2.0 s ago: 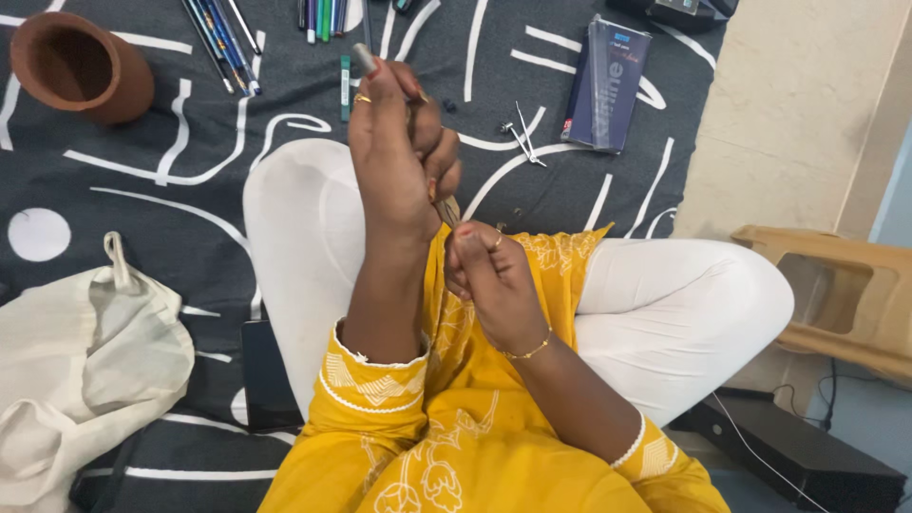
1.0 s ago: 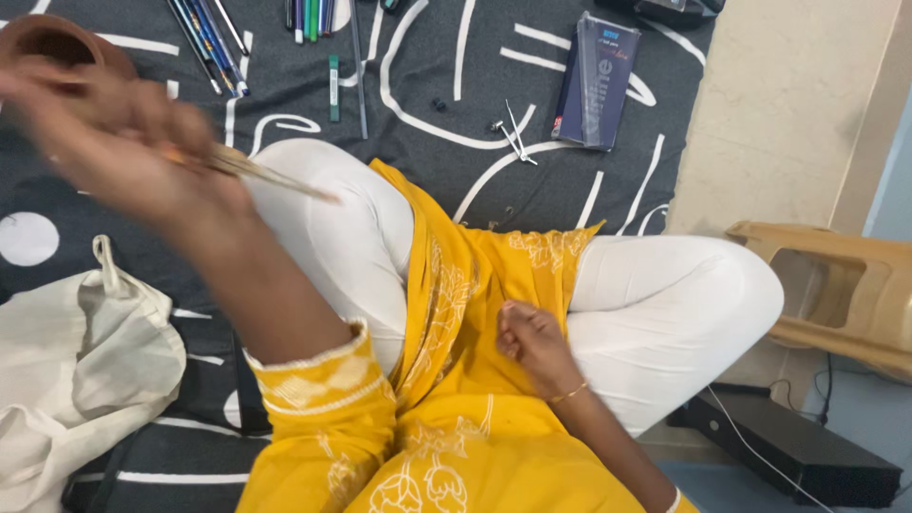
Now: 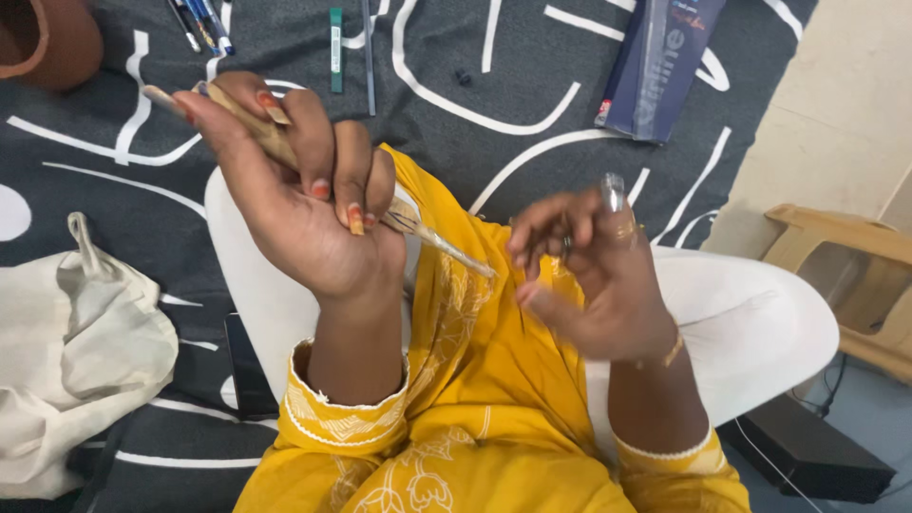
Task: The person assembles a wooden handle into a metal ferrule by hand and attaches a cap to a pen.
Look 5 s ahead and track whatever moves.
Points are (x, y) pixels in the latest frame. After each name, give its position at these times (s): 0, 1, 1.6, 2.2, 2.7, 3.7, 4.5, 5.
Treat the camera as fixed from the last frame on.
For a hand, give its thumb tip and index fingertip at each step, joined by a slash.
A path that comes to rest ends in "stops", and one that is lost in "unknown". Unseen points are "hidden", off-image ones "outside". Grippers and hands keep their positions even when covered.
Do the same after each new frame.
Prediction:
wooden-handled paintbrush: (356, 195) (359, 207) (296, 193) (342, 181) (338, 177) (335, 184) (389, 214) (357, 189)
metal drawing compass: (613, 207) (510, 206) (508, 266) (589, 213) (573, 192) (498, 231) (706, 135) (549, 164)
left hand: (172, 117)/(278, 126) (201, 154)/(276, 136) (74, 192)/(186, 157) (156, 135)/(259, 139) (170, 118)/(254, 125) (158, 163)/(253, 140) (305, 140)/(387, 160) (219, 76)/(309, 115)
right hand: (554, 258)/(584, 249) (466, 276)/(491, 253) (480, 285)/(494, 287) (501, 253)/(547, 259) (520, 240)/(551, 230) (437, 234)/(500, 244) (630, 138)/(656, 149) (535, 188)/(565, 185)

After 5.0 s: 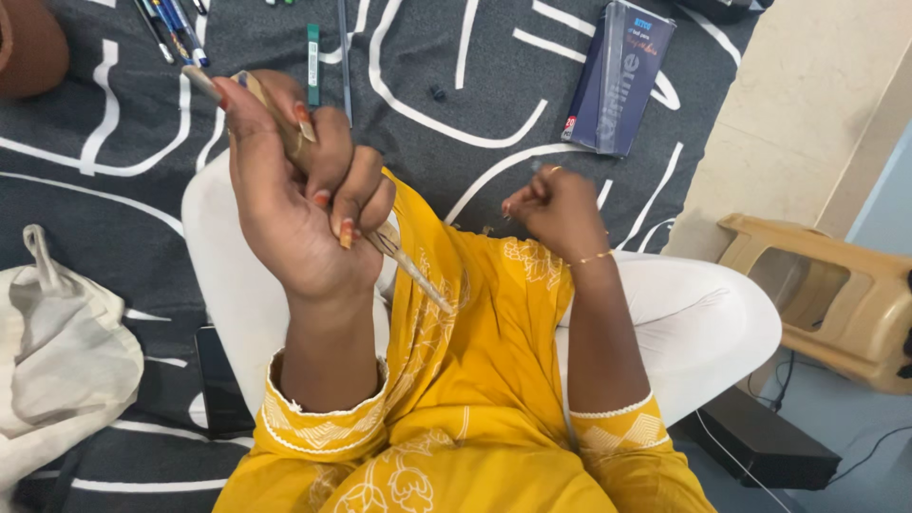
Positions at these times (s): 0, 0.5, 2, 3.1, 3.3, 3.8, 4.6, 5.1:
wooden-handled paintbrush: (349, 208) (346, 206) (318, 207) (335, 200) (343, 193) (431, 52) (431, 79) (432, 74)
metal drawing compass: (534, 178) (518, 180) hidden (546, 108) (554, 118) (594, 172) (611, 214) (610, 206)
left hand: (206, 97)/(300, 135) (192, 85)/(295, 130) (164, 103)/(256, 127) (196, 69)/(276, 108) (211, 62)/(287, 102) outside outside outside/(360, 11)
right hand: (517, 197)/(546, 195) (503, 218)/(528, 211) (475, 173)/(504, 187) (513, 115)/(555, 122) (561, 78)/(596, 118) (585, 179)/(581, 183) (587, 204)/(611, 211) (581, 194)/(606, 202)

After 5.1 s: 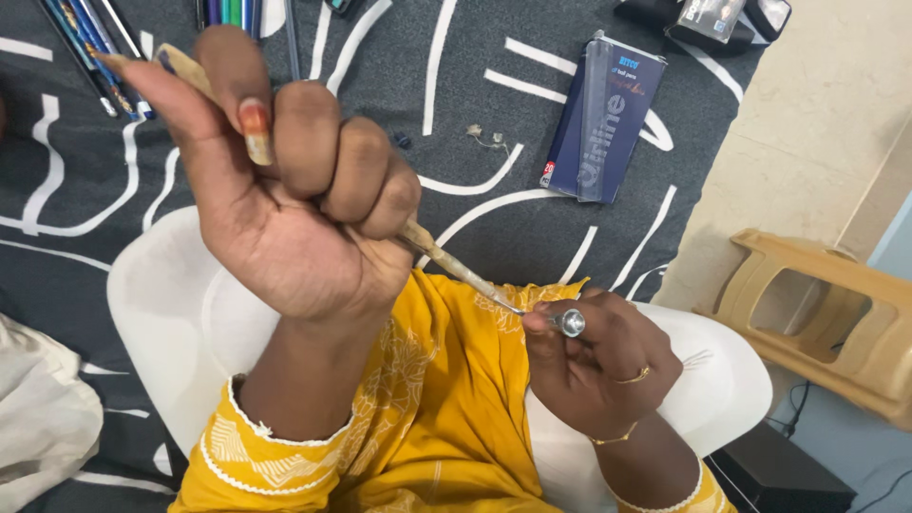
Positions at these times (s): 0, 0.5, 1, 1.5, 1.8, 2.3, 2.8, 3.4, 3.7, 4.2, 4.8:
wooden-handled paintbrush: (356, 194) (365, 206) (370, 208) (372, 208) (371, 207) (446, 332) (415, 217) (316, 178) (428, 170) (439, 191) (399, 178)
metal drawing compass: (563, 321) (573, 295) (571, 292) (565, 285) (560, 269) (575, 258) (527, 298) (622, 199) (614, 220) (554, 281) (542, 292)
left hand: (143, 92)/(260, 148) (133, 164)/(283, 195) (185, 144)/(296, 182) (145, 166)/(293, 201) (188, 145)/(315, 184) (332, 468)/(437, 373) (258, 186)/(349, 237) (103, 161)/(252, 150) (292, 39)/(396, 59) (321, 43)/(410, 85) (245, 30)/(362, 92)
right hand: (532, 305)/(559, 315) (539, 278)/(559, 283) (542, 283)/(552, 286) (536, 283)/(543, 285) (535, 280)/(533, 279) (566, 265)/(546, 272) (515, 305)/(511, 294) (590, 194)/(582, 189) (557, 248)/(549, 235) (498, 294)/(492, 269) (514, 293)/(513, 292)

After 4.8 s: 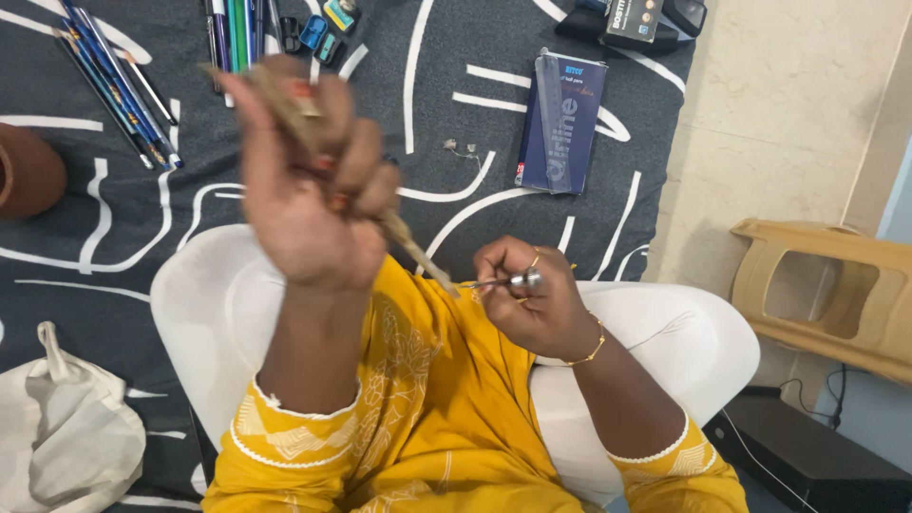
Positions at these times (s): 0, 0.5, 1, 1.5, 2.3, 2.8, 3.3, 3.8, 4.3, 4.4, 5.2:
wooden-handled paintbrush: (356, 185) (322, 233) (300, 241) (314, 256) (397, 250) (374, 230) (365, 228) (357, 186) (391, 233) (403, 233) (335, 217)
metal drawing compass: (513, 282) (517, 329) (507, 323) (516, 276) (656, 186) (529, 275) (504, 259) (531, 225) (554, 237) (552, 237) (488, 144)
left hand: (229, 91)/(316, 122) (170, 113)/(227, 180) (122, 148)/(204, 213) (146, 233)/(272, 271) (278, 217)/(371, 243) (238, 155)/(321, 207) (220, 145)/(288, 198) (173, 173)/(271, 168) (252, 267)/(342, 230) (271, 263)/(368, 235) (188, 89)/(239, 163)
right hand: (488, 286)/(487, 285) (489, 321)/(513, 312) (483, 320)/(499, 310) (494, 280)/(501, 279) (639, 199)/(608, 208) (493, 299)/(489, 288) (474, 301)/(469, 295) (505, 250)/(490, 209) (508, 250)/(501, 253) (512, 249)/(507, 255) (469, 152)/(472, 158)

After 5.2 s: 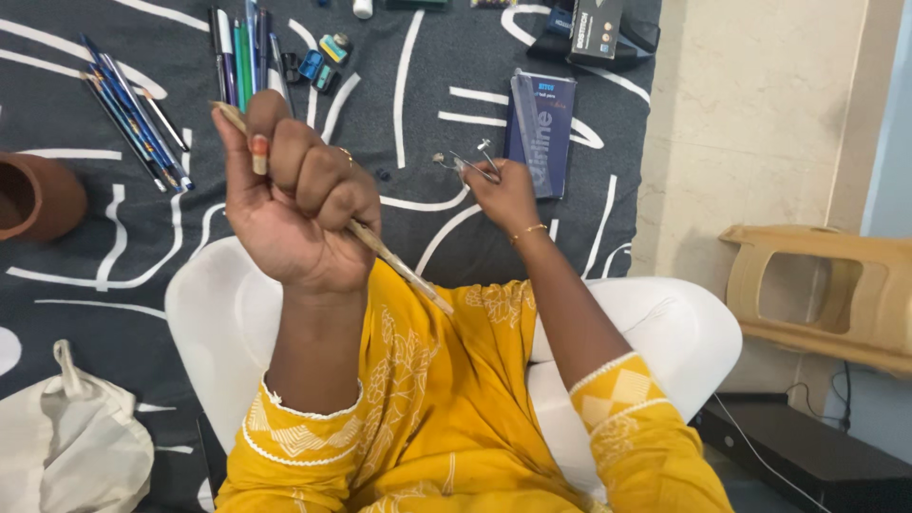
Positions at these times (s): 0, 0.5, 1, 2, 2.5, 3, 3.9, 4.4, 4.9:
metal drawing compass: (482, 164) (484, 155) (489, 160) (506, 135) (466, 155) (473, 156) (465, 150) (476, 152) (476, 152)
right hand: (465, 171)/(468, 177) (466, 166)/(486, 164) (475, 171)/(494, 155) (492, 162)/(515, 130) (459, 180)/(455, 169) (471, 200)/(485, 166) (466, 157)/(472, 150) (477, 142)/(488, 135) (480, 191)/(477, 182)

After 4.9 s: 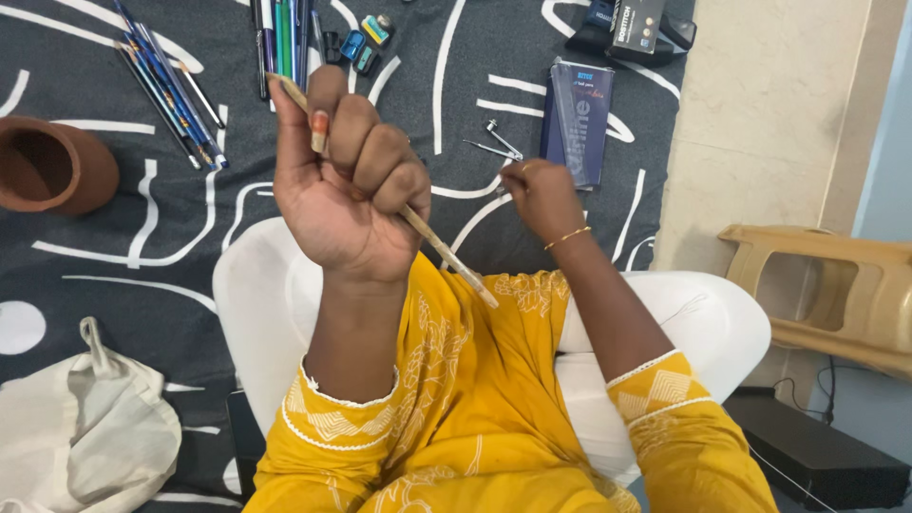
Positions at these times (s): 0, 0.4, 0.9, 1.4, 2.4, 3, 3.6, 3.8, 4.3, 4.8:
metal drawing compass: (499, 145) (499, 145) (499, 145) (499, 145) (499, 145) (499, 145) (499, 145) (509, 147) (536, 113) (570, 94)
left hand: (274, 84)/(320, 146) (278, 84)/(320, 150) (286, 83)/(327, 146) (284, 77)/(328, 142) (278, 82)/(318, 144) (274, 79)/(313, 140) (276, 72)/(317, 125) (274, 79)/(314, 121) unknown
right hand: (505, 181)/(502, 172) (493, 218)/(493, 202) (496, 200)/(506, 173) (483, 218)/(477, 195) (496, 198)/(490, 178) (524, 119)/(525, 110) (501, 154)/(500, 132) (504, 153)/(507, 140) (527, 114)/(530, 110) (557, 109)/(558, 109)

